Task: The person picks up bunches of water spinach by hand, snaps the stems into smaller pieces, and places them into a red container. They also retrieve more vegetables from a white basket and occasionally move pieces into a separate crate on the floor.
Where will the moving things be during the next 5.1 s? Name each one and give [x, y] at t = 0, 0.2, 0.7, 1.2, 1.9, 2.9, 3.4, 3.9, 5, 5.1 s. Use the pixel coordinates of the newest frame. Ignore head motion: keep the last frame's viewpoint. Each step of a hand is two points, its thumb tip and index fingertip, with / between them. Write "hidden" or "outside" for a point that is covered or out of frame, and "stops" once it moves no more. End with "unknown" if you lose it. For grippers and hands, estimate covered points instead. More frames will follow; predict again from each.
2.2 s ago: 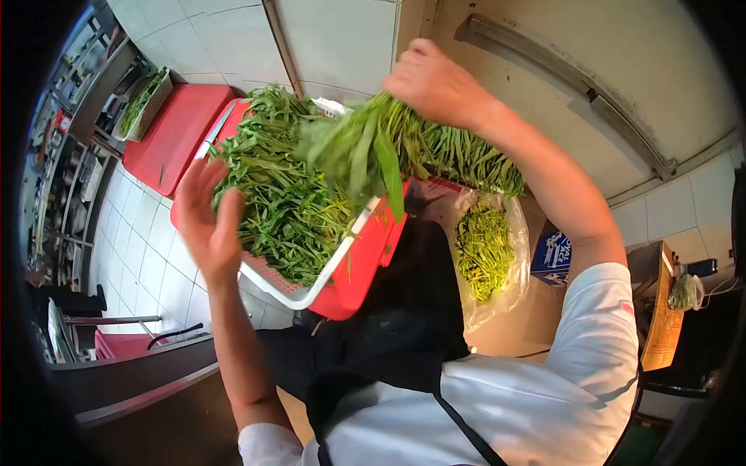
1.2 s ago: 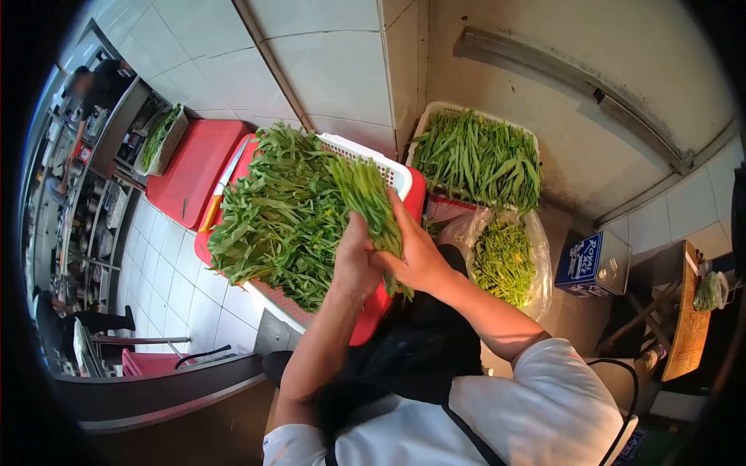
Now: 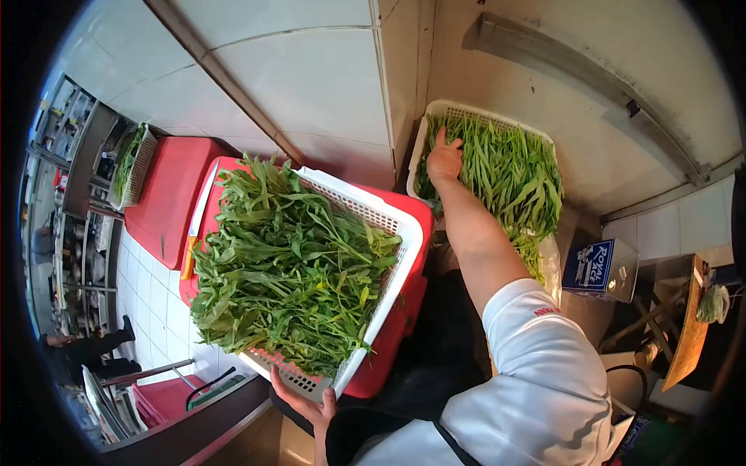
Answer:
left hand: [330, 390]/[273, 371] [327, 383]/[274, 370] [327, 381]/[274, 371] [320, 378]/[273, 370] stops
right hand: [440, 151]/[445, 128] [436, 153]/[441, 131] [422, 149]/[442, 123] [428, 166]/[428, 147] [427, 165]/[420, 137] [469, 154]/[478, 130] [469, 156]/[477, 132] [407, 156]/[411, 140] [415, 216]/[417, 207] [360, 298]/[361, 288]

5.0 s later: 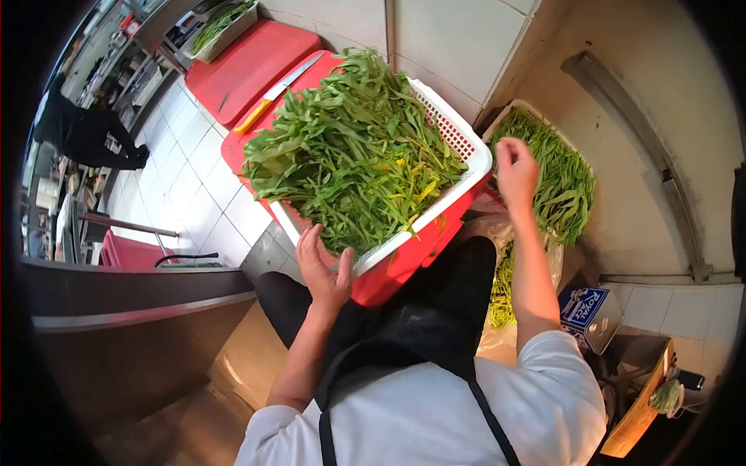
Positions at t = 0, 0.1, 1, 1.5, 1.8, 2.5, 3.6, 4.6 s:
small bunch of water spinach stalks: hidden hidden hidden [429, 141] [372, 158] [329, 215] [278, 226] [282, 224]
left hand: [347, 251]/[319, 227] [347, 251]/[320, 228] [346, 256]/[323, 234] [347, 256]/[326, 235] [356, 238]/[346, 211] [311, 211]/[314, 203] [255, 223]/[262, 214] [261, 218]/[277, 206]
right hand: [500, 144]/[502, 142] [441, 177]/[444, 172] [424, 166]/[424, 162] [445, 133]/[434, 112] [384, 149]/[373, 129] [386, 169]/[394, 144] [312, 200]/[320, 191] [307, 190]/[308, 180]

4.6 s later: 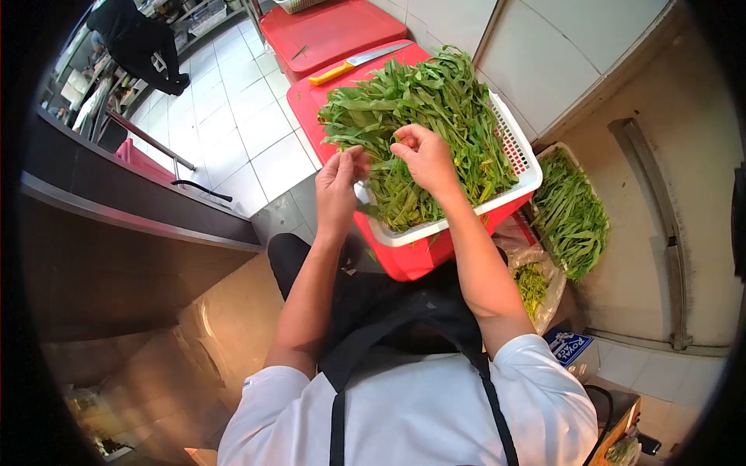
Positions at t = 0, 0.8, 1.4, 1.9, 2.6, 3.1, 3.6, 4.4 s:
small bunch of water spinach stalks: [364, 167] [387, 174] [381, 163] [385, 168] [431, 160] [434, 162] [429, 165] [439, 177]
left hand: [346, 153]/[363, 149] [372, 149]/[386, 151] [372, 142]/[381, 137] [378, 147]/[385, 141] [429, 156]/[429, 150] [430, 161]/[433, 172] [424, 162]/[426, 174] [438, 178]/[441, 187]
right hand: [394, 146]/[397, 138] [456, 196]/[468, 191] [478, 135]/[484, 129] [455, 174]/[459, 165] [463, 149]/[467, 150] [486, 136]/[486, 141] [477, 153]/[481, 133] [503, 155]/[502, 154]

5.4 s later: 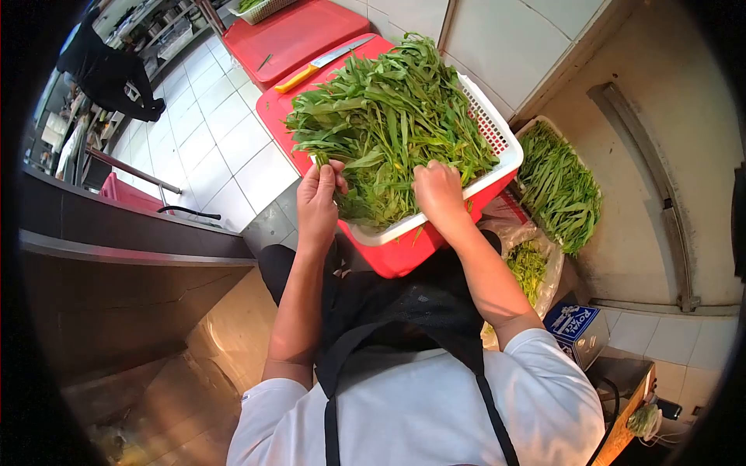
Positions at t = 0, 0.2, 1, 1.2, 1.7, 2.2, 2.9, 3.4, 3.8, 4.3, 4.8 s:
small bunch of water spinach stalks: [344, 186] [350, 189] [365, 189] [361, 189] [384, 179] [394, 175] [327, 169] [352, 176] [325, 203] [384, 162] [391, 165]
left hand: [326, 165]/[342, 167] [332, 163]/[347, 167] [348, 162]/[363, 166] [343, 165]/[358, 168] [378, 171]/[384, 158] [391, 170]/[392, 157] [289, 148]/[308, 144] [313, 149]/[327, 138] [295, 171]/[306, 167] [380, 157]/[382, 144] [392, 162]/[394, 148]
right hand: [414, 179]/[421, 178] [435, 157]/[443, 156] [400, 192]/[415, 194] [402, 182]/[413, 187] [402, 166]/[404, 154] [412, 164]/[413, 152] [557, 203]/[561, 203] [466, 193]/[467, 185] [389, 163]/[394, 159] [409, 159]/[413, 145] [413, 158]/[415, 145]

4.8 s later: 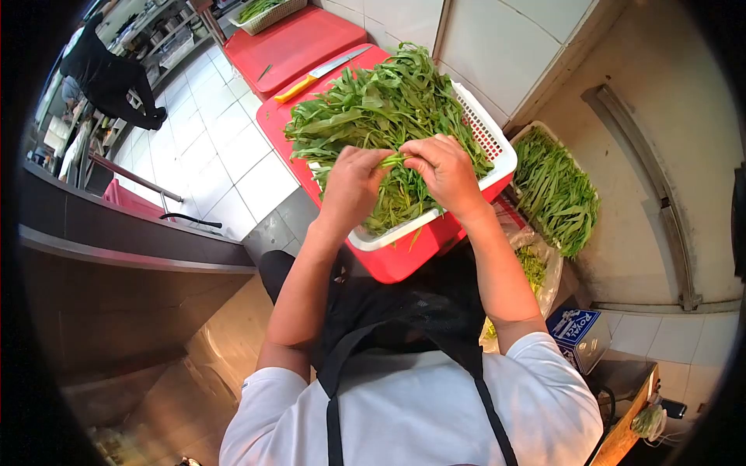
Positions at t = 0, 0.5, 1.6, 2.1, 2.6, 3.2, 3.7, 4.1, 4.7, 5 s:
small bunch of water spinach stalks: [385, 170] [383, 170] [395, 167] [330, 169] [357, 194] [359, 196] [353, 194] [354, 199] [371, 208] [372, 205]
left hand: [385, 168]/[388, 154] [387, 166]/[381, 159] [400, 168]/[396, 159] [294, 139]/[310, 136] [299, 154]/[310, 153] [297, 154]/[306, 148] [292, 157]/[300, 151] [292, 162]/[303, 160] [362, 182]/[370, 184] [367, 184]/[375, 184]
right hand: [406, 163]/[407, 151] [406, 172]/[410, 162] [412, 159]/[414, 155] [543, 236]/[548, 239] [462, 201]/[464, 189] [436, 190]/[437, 193] [567, 249]/[563, 253] [550, 296]/[550, 295] [416, 186]/[426, 187] [403, 186]/[414, 184]

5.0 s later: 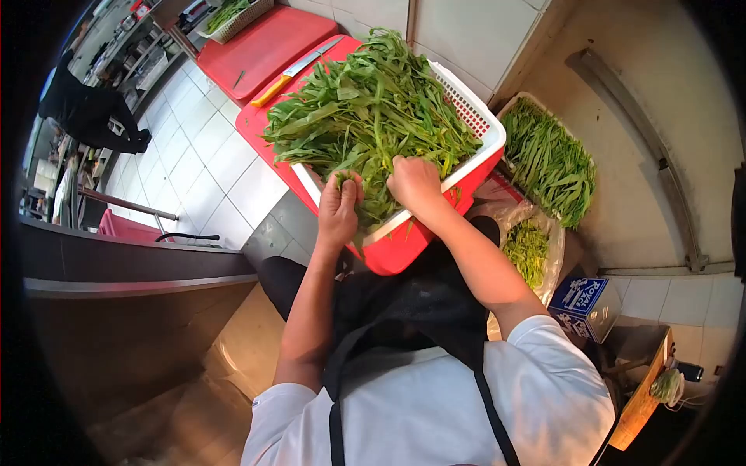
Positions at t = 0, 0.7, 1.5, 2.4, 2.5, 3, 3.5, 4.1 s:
small bunch of water spinach stalks: [359, 200] [357, 197] [375, 175] [371, 171] [370, 175] [342, 190] [348, 190] [349, 188]
left hand: [351, 179]/[359, 179] [362, 183]/[358, 178] [372, 165]/[366, 158] [380, 164]/[373, 159] [376, 162]/[370, 162] [317, 161]/[326, 156] [338, 168]/[344, 164] [338, 169]/[345, 166]
right hand: [390, 175]/[401, 172] [384, 181]/[393, 157] [410, 149]/[413, 129] [389, 157]/[386, 152] [394, 150]/[393, 147] [549, 234]/[556, 235] [424, 146]/[426, 113] [449, 67]/[445, 57]

